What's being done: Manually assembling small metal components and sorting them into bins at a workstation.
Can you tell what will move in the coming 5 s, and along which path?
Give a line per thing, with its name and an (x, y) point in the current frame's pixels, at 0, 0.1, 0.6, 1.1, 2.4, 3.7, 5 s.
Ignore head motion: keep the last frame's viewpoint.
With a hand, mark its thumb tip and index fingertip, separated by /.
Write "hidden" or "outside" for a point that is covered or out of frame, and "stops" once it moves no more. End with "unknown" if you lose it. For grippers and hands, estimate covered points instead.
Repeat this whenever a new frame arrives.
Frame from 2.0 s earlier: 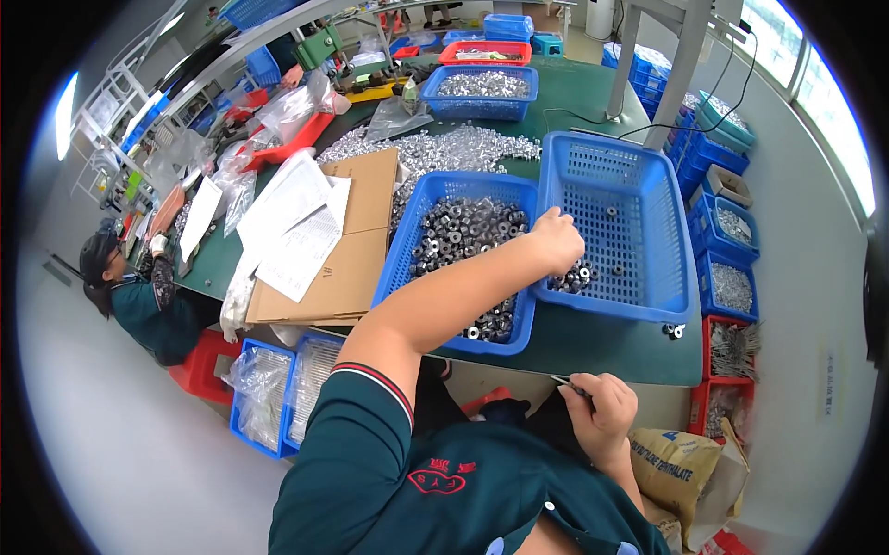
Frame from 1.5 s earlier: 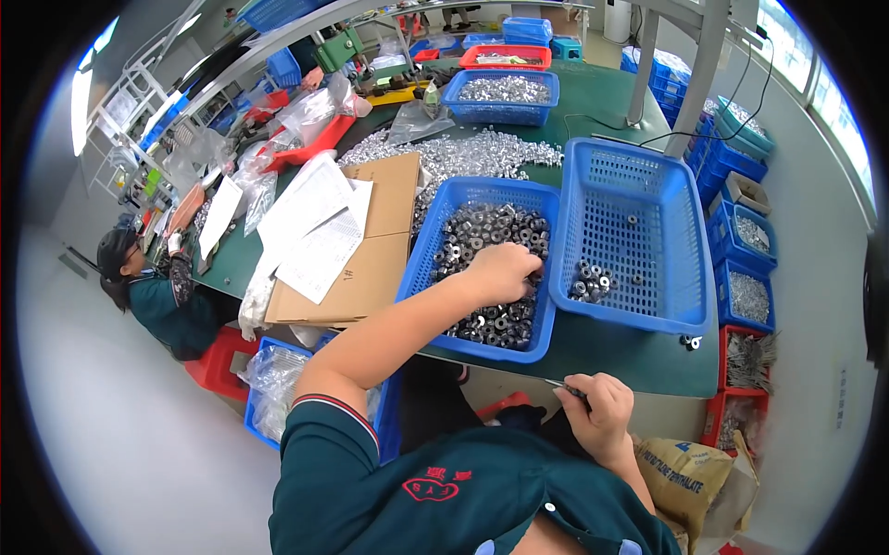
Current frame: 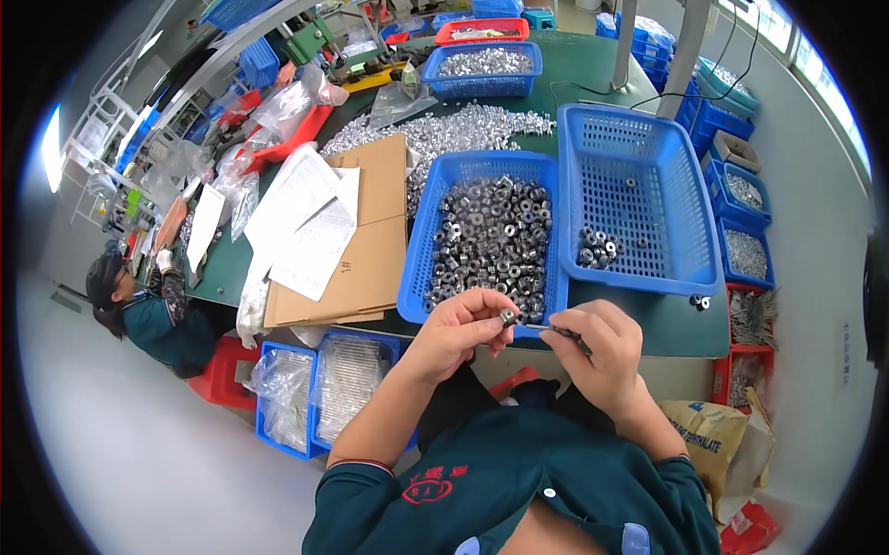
small dark-handled pin tool: (558, 330) (551, 331) (527, 343) (569, 332) (649, 332) (608, 354) (540, 329)
round steel nut: (507, 318) (509, 324) (514, 337) (512, 321) (624, 244) hidden hidden
round steel nut: hidden hidden hidden hidden hidden (535, 239) (525, 326)
left hand: (499, 320)/(511, 311) (503, 332)/(513, 321) (506, 346)/(516, 331) (505, 328)/(516, 318) (613, 253)/(619, 248) (531, 244)/(532, 240) (519, 336)/(527, 322)
right hand: (548, 334)/(560, 321) (543, 335)/(553, 322) (542, 347)/(541, 337) (543, 334)/(564, 333) (635, 326)/(642, 329) (599, 352)/(605, 350) (550, 337)/(555, 330)

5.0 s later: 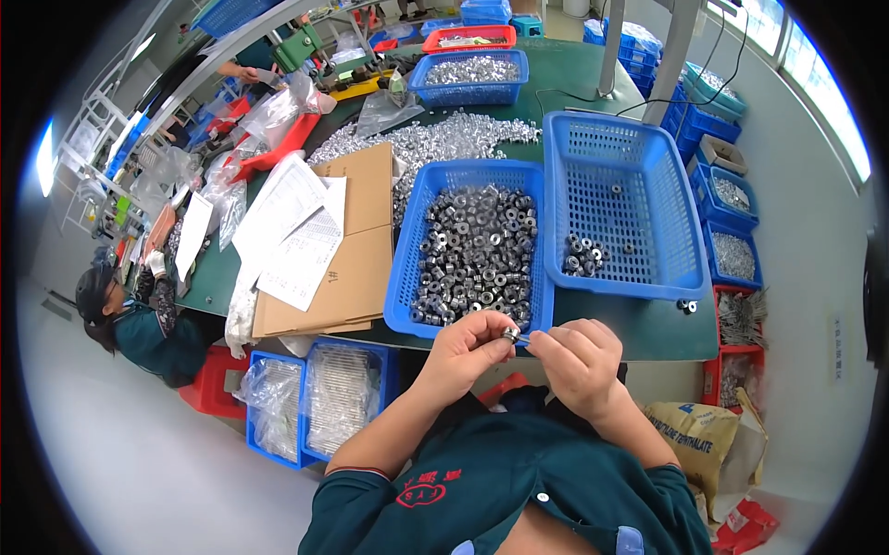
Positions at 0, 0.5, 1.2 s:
small dark-handled pin tool: (526, 337) (533, 337) (627, 358)
left hand: (506, 344)/(513, 330) (513, 339)/(523, 326) (579, 254)/(583, 254)
right hand: (537, 344)/(541, 337) (546, 345)/(549, 339) (620, 352)/(628, 348)

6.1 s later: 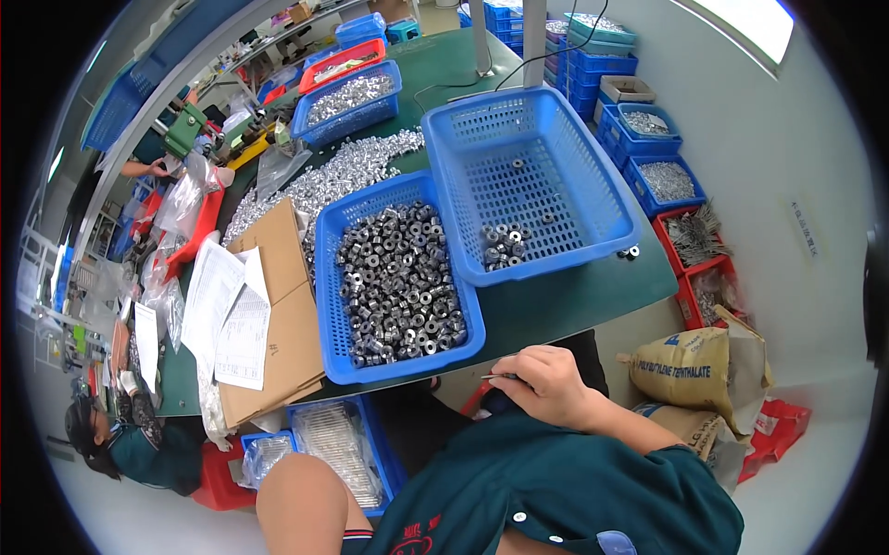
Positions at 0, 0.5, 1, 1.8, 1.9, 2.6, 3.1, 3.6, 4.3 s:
small dark-handled pin tool: (503, 376) (503, 376) (507, 372) (512, 368) (518, 368) (527, 362) (519, 364) (493, 364) (482, 363)
round steel nut: hidden hidden hidden hidden hidden hidden (415, 306) (452, 364) (433, 363)
right hand: (497, 380)/(503, 373) (498, 380)/(504, 373) (500, 377)/(506, 370) (509, 372)/(515, 364) (510, 372)/(516, 365) (519, 364)/(524, 359) (512, 366)/(518, 359) (485, 370)/(485, 359) (475, 369)/(473, 357)

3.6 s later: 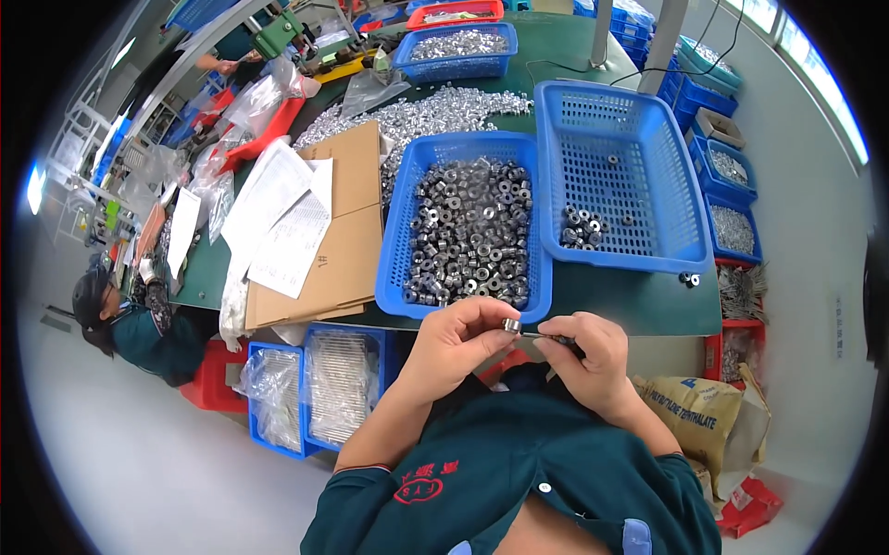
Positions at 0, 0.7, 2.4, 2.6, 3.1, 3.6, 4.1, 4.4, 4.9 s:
small dark-handled pin tool: (553, 337) (546, 332) (534, 339) (556, 332) (529, 334) (565, 317) (625, 332) (616, 333) (604, 339)
round steel nut: (511, 326) (494, 319) (513, 341) (498, 330) (511, 328) (550, 311) hidden hidden hidden
left hand: (507, 338)/(514, 316) (480, 320)/(495, 302) (509, 340)/(524, 332) (495, 332)/(508, 322) (502, 330)/(509, 314) (543, 304)/(549, 292) (574, 239)/(582, 247) (533, 188)/(537, 185) (516, 231)/(518, 212)
right hand: (541, 342)/(549, 330) (536, 337)/(541, 324) (536, 343)/(551, 336) (547, 336)/(564, 331) (530, 341)/(542, 333) (571, 322)/(580, 315) (611, 329)/(622, 325) (602, 330)/(613, 325) (592, 336)/(601, 331)

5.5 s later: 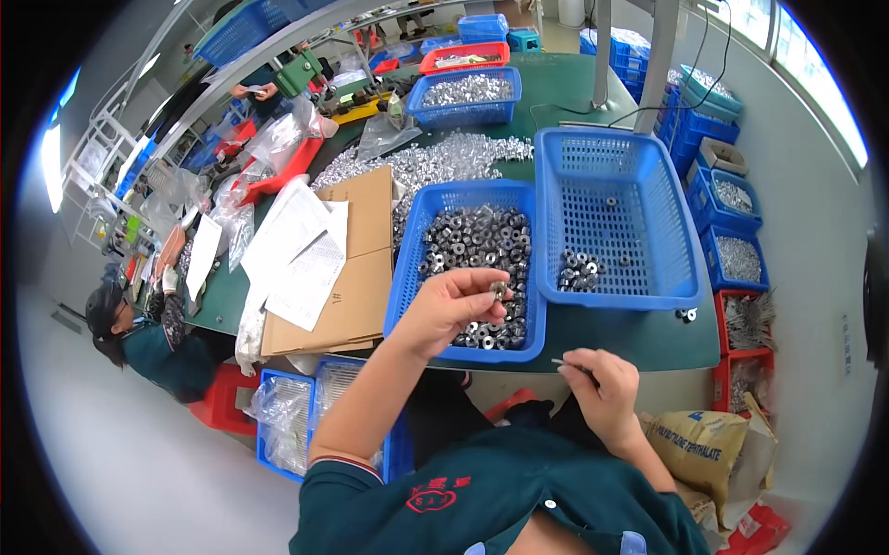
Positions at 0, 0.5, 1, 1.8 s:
small dark-handled pin tool: (574, 366) (531, 353) (521, 356) (532, 355)
round steel nut: (499, 289) (495, 345) (500, 354) (503, 352)
left hand: (491, 296)/(504, 277) (489, 350)/(502, 331) stops
right hand: (567, 365)/(573, 359) (526, 354)/(531, 344) (517, 358)/(527, 357) (523, 359)/(532, 351)

